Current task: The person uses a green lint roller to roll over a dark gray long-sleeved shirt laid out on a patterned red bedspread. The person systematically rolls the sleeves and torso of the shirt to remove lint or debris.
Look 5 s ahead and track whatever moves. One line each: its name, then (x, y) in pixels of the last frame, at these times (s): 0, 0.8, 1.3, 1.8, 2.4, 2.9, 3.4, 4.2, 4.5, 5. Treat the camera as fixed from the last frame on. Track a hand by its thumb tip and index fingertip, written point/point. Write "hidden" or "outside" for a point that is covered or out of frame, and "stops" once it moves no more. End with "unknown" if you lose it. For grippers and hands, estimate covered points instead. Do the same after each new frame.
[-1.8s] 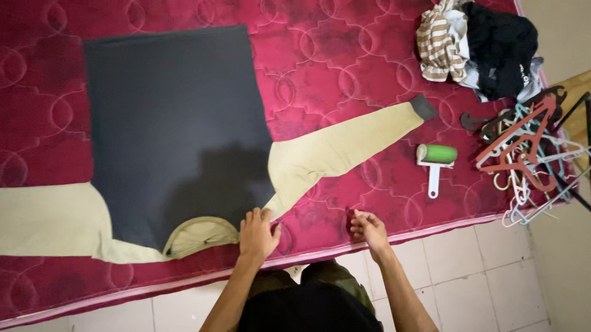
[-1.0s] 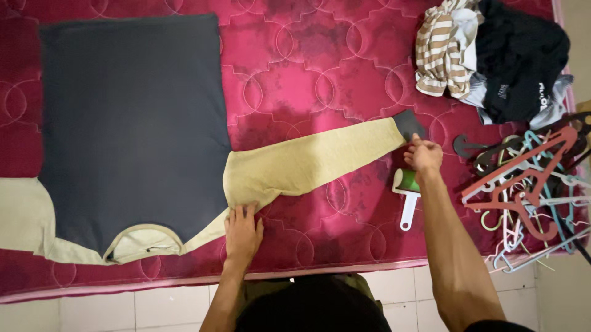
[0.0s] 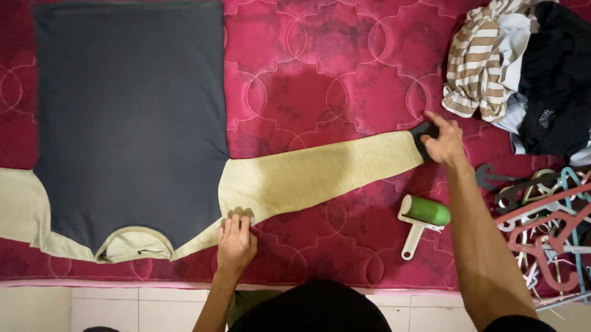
green lint roller with white handle: (424, 219) (424, 219) (424, 219) (424, 219) (424, 219) (424, 219) (424, 219) (424, 227) (423, 236) (375, 218)
left hand: (249, 235)/(248, 216) (252, 232)/(254, 217) (265, 196)/(260, 173) (288, 209)/(278, 182) (287, 205)/(281, 181) (239, 210)/(221, 192) (256, 218)/(240, 195) (289, 250)/(283, 222) (287, 259)/(282, 232) (274, 236)/(270, 212)
right hand: (424, 139)/(428, 112) (414, 105)/(418, 98) (415, 103)/(419, 101) (395, 112)/(415, 99) (361, 143)/(387, 122) (337, 162)/(360, 136) (359, 190)/(386, 169) (401, 249)/(422, 238) (398, 253)/(421, 246) (360, 243)/(375, 229)

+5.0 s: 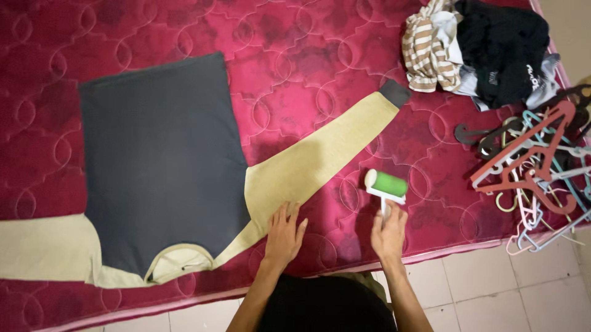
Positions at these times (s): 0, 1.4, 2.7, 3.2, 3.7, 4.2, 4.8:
green lint roller with white handle: (386, 190) (367, 107) (354, 114) (358, 91) (361, 94) (350, 126) (343, 128)
left hand: (305, 221)/(297, 203) (295, 183)/(294, 158) (294, 173)/(295, 155) (296, 172)/(295, 150) (299, 172)/(298, 149) (297, 175)/(296, 152) (288, 192)/(285, 169)
right hand: (379, 214)/(389, 200) (356, 135)/(365, 125) (347, 150)/(355, 138) (349, 122)/(356, 110) (351, 126)/(359, 114) (344, 161)/(351, 147) (333, 159)/(345, 143)

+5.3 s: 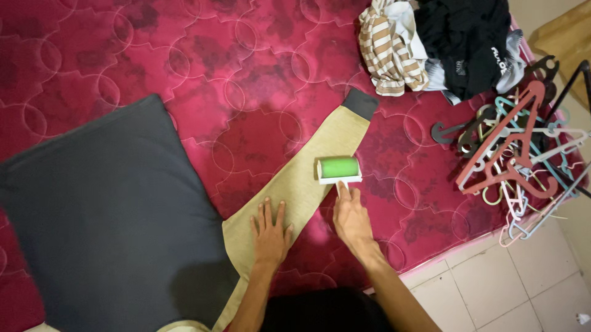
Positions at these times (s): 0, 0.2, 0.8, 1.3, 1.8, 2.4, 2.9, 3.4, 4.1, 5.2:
green lint roller with white handle: (339, 173) (330, 164) (325, 151) (322, 128) (331, 181) (338, 181) (337, 202) (318, 166) (313, 152) (332, 212)
left hand: (291, 226)/(281, 202) (291, 227)/(281, 202) (292, 226)/(281, 201) (291, 228)/(281, 203) (290, 229)/(280, 202) (290, 244)/(279, 220) (292, 244)/(281, 220) (292, 245)/(281, 220) (294, 247)/(282, 221) (290, 256)/(276, 230)
right hand: (340, 201)/(343, 181) (334, 192)/(334, 172) (329, 184)/(331, 160) (323, 154)/(325, 135) (332, 211)/(334, 190) (339, 211)/(341, 189) (349, 232)/(344, 209) (327, 198)/(324, 172) (321, 185)/(318, 157) (336, 245)/(337, 220)

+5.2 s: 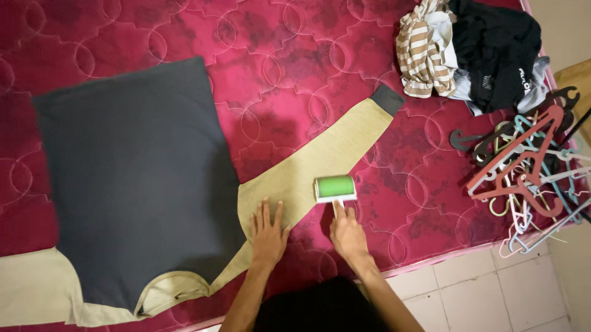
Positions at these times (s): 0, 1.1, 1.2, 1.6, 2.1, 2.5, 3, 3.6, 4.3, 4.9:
green lint roller with white handle: (335, 192) (317, 163) (319, 166) (316, 143) (320, 189) (322, 190) (326, 222) (306, 210) (302, 184) (302, 188)
left hand: (288, 229)/(279, 201) (289, 229)/(280, 203) (290, 228)/(281, 203) (291, 229)/(282, 203) (291, 232)/(281, 206) (286, 246)/(279, 219) (283, 255)/(272, 230) stops
right hand: (335, 224)/(339, 201) (319, 198)/(321, 169) (321, 197)/(324, 173) (317, 174)/(321, 151) (319, 218)/(323, 199) (321, 219)/(326, 199) (328, 252)/(330, 231) (311, 238)/(311, 215) (308, 209)/(307, 190) (307, 217)/(308, 195)

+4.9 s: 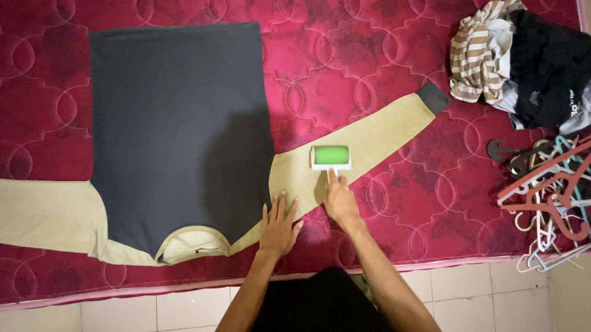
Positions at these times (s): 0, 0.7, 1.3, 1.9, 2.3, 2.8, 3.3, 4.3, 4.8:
green lint roller with white handle: (331, 160) (334, 182) (339, 205) (326, 165) (327, 173) (324, 156) (323, 204) (324, 222) (306, 188)
left hand: (302, 221)/(296, 198) (294, 231)/(288, 205) (294, 234)/(282, 204) (292, 224)/(285, 197) (292, 220)/(285, 195) (289, 222)/(284, 198) (288, 224)/(283, 199) (291, 236)/(284, 206) (290, 236)/(284, 207)
right hand: (330, 189)/(334, 169) (332, 210)/(337, 191) (340, 231)/(343, 212) (326, 198)/(330, 171) (330, 203)/(331, 180) (323, 188)/(327, 162) (319, 234)/(326, 213) (325, 245)/(328, 225) (311, 218)/(310, 193)

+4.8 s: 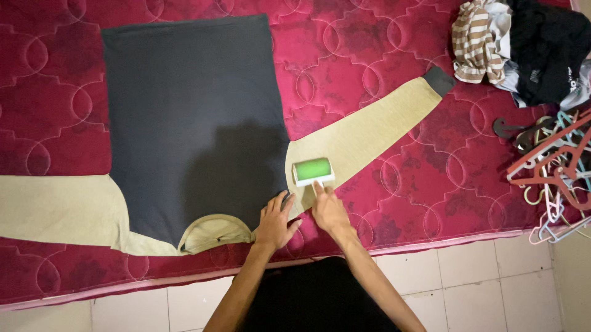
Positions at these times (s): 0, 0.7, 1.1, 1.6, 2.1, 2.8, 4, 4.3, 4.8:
green lint roller with white handle: (313, 174) (310, 150) (310, 150) (309, 139) (314, 171) (319, 193) (324, 205) (328, 208) (314, 175)
left hand: (300, 221)/(292, 194) (301, 220)/(295, 193) (300, 221)/(294, 194) (300, 221)/(295, 195) (301, 224)/(295, 196) (294, 229)/(293, 209) (291, 231)/(296, 209) (292, 233)/(292, 204) (296, 232)/(294, 208)
right hand: (319, 203)/(317, 179) (313, 173)/(313, 156) (313, 174)/(314, 156) (312, 166)/(313, 146) (316, 202)/(318, 179) (322, 217)/(323, 202) (329, 231)/(329, 212) (334, 233)/(332, 215) (317, 199)/(317, 180)

